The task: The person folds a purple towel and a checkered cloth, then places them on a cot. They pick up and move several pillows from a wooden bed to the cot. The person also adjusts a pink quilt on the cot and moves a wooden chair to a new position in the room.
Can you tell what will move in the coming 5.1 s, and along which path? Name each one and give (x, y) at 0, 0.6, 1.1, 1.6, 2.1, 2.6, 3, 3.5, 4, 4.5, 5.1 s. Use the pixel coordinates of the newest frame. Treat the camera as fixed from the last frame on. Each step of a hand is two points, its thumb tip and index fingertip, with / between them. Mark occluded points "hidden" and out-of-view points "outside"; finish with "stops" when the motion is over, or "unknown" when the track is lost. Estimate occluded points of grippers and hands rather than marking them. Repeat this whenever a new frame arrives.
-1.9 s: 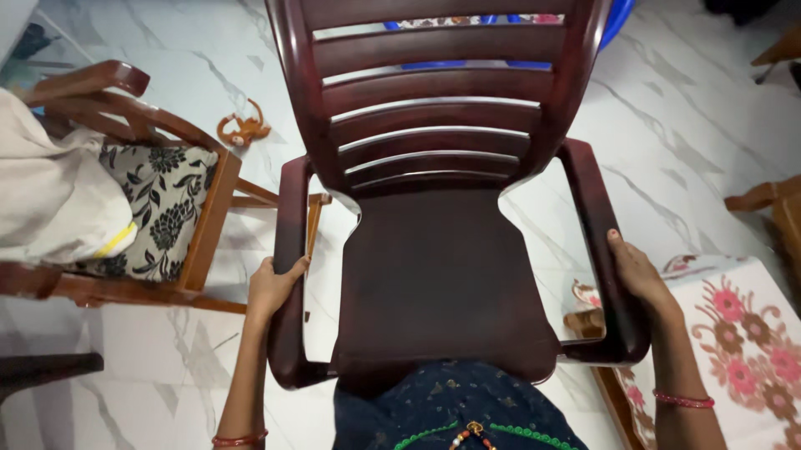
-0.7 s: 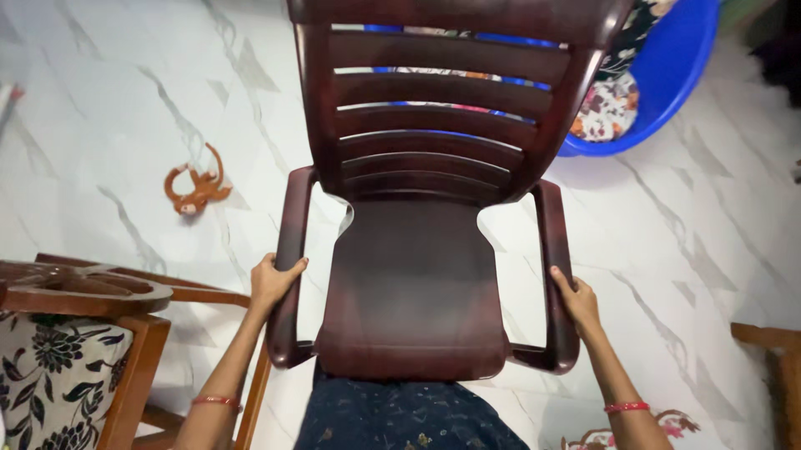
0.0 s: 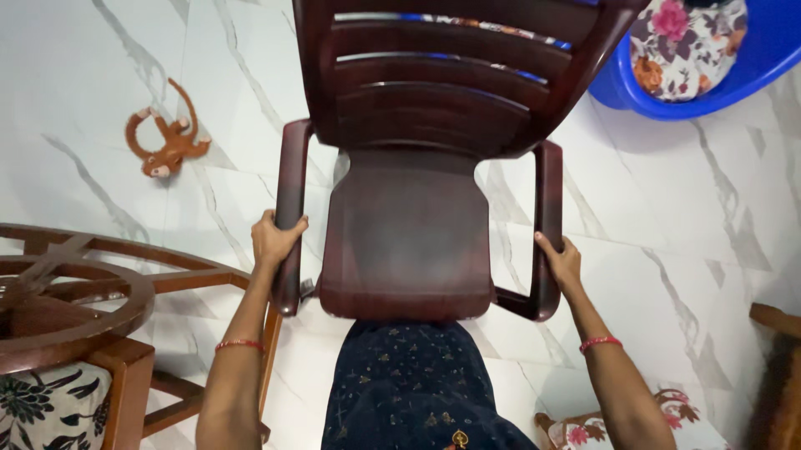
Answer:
maroon plastic armchair: (411, 160) (405, 136) (403, 133) (411, 128) (408, 125) (412, 118) (397, 120) (229, 106) (137, 115) (141, 122) (101, 115)
left hand: (306, 218)/(282, 218) (301, 183)/(278, 181) (300, 185)/(277, 185) (300, 216)/(272, 206) (303, 231)/(273, 225) (312, 225)/(262, 213) (297, 207)/(276, 212) (174, 254)/(169, 273) (124, 245)/(137, 271) (125, 235)/(134, 261) (113, 219)/(90, 258)
right hand: (537, 236)/(545, 244) (520, 204)/(531, 214) (516, 199)/(529, 208) (508, 213)/(536, 211) (504, 231)/(529, 228) (504, 215)/(529, 213) (492, 187)/(512, 191) (326, 68)/(350, 52) outside outside (97, 14)/outside

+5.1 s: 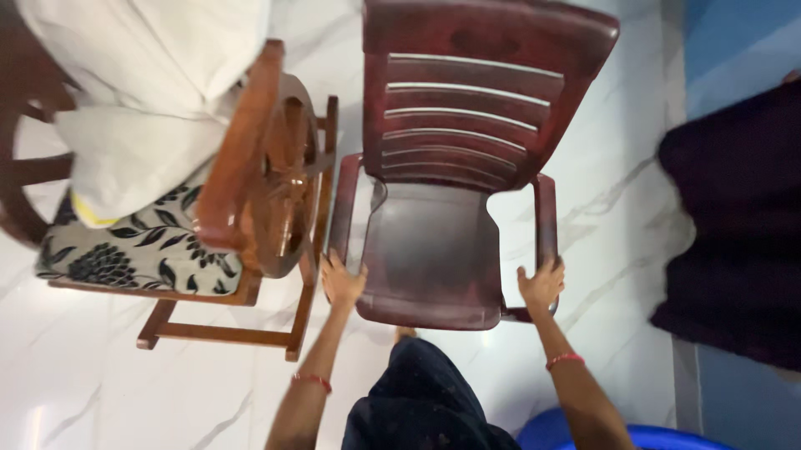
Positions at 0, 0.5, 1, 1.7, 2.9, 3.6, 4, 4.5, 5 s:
maroon plastic armchair: (436, 185) (440, 159) (440, 159) (440, 159) (440, 159) hidden hidden hidden hidden
left hand: (364, 264)/(329, 247) (279, 423)/(225, 411) outside outside outside outside outside outside outside
right hand: (518, 265)/(553, 244) (521, 400)/(566, 389) outside outside outside outside outside outside outside

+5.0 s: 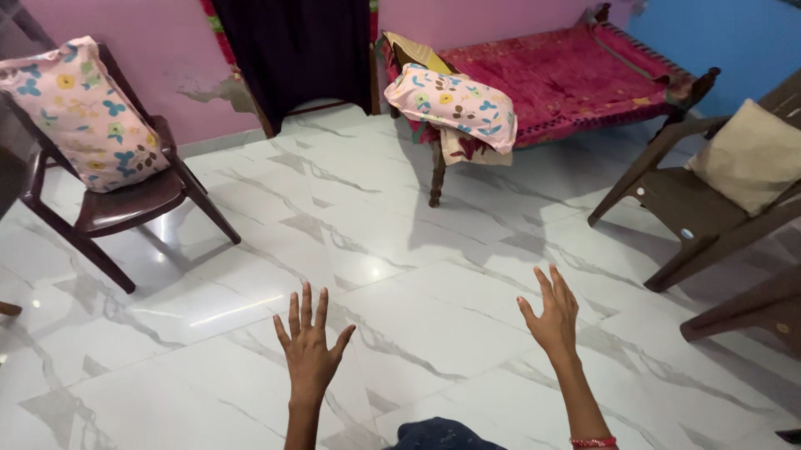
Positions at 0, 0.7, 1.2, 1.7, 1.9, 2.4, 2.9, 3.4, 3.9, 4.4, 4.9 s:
pink floral pillow: (453, 105) (453, 105) (453, 105) (453, 105) (453, 105) (449, 106) (448, 139) (447, 143) (463, 121) stops
left hand: (354, 327)/(325, 290) (369, 159)/(351, 129) (399, 107)/(389, 81) (419, 79)/(409, 57) (421, 72)/(414, 51) (420, 67)/(415, 49) (405, 97)/(385, 101) (399, 97)/(386, 117) (412, 65)/(406, 82) (416, 46)/(415, 60) (416, 50)/(413, 66)
right hand: (519, 300)/(538, 269) (496, 165)/(512, 142) (507, 128)/(523, 111) (506, 94)/(520, 79) (509, 92)/(523, 79) (503, 93)/(514, 88) (513, 116)/(523, 123) (516, 115)/(511, 135) (539, 100)/(532, 109) (518, 116)/(517, 128) (508, 111)/(509, 123)

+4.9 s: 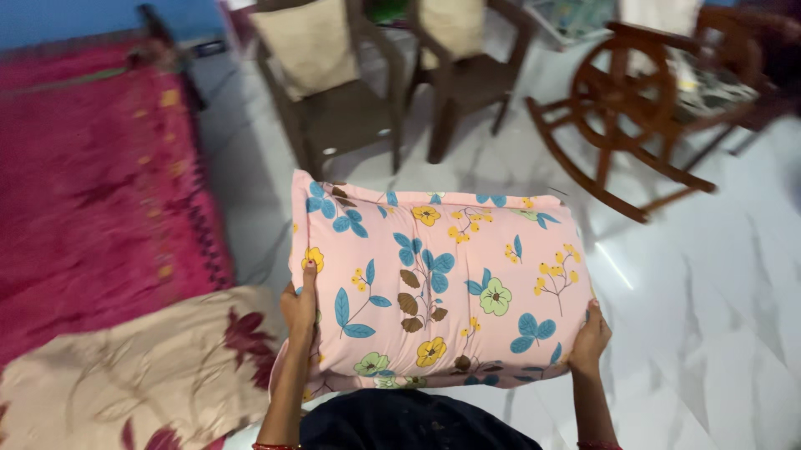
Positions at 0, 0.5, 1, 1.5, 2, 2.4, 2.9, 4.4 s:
pink floral pillow: (438, 288) (667, 400) outside outside outside outside outside outside
left hand: (311, 266)/(308, 278) (645, 278)/(617, 281) outside/(782, 391) outside outside outside outside outside
right hand: (595, 303)/(581, 298) outside outside outside outside outside outside outside

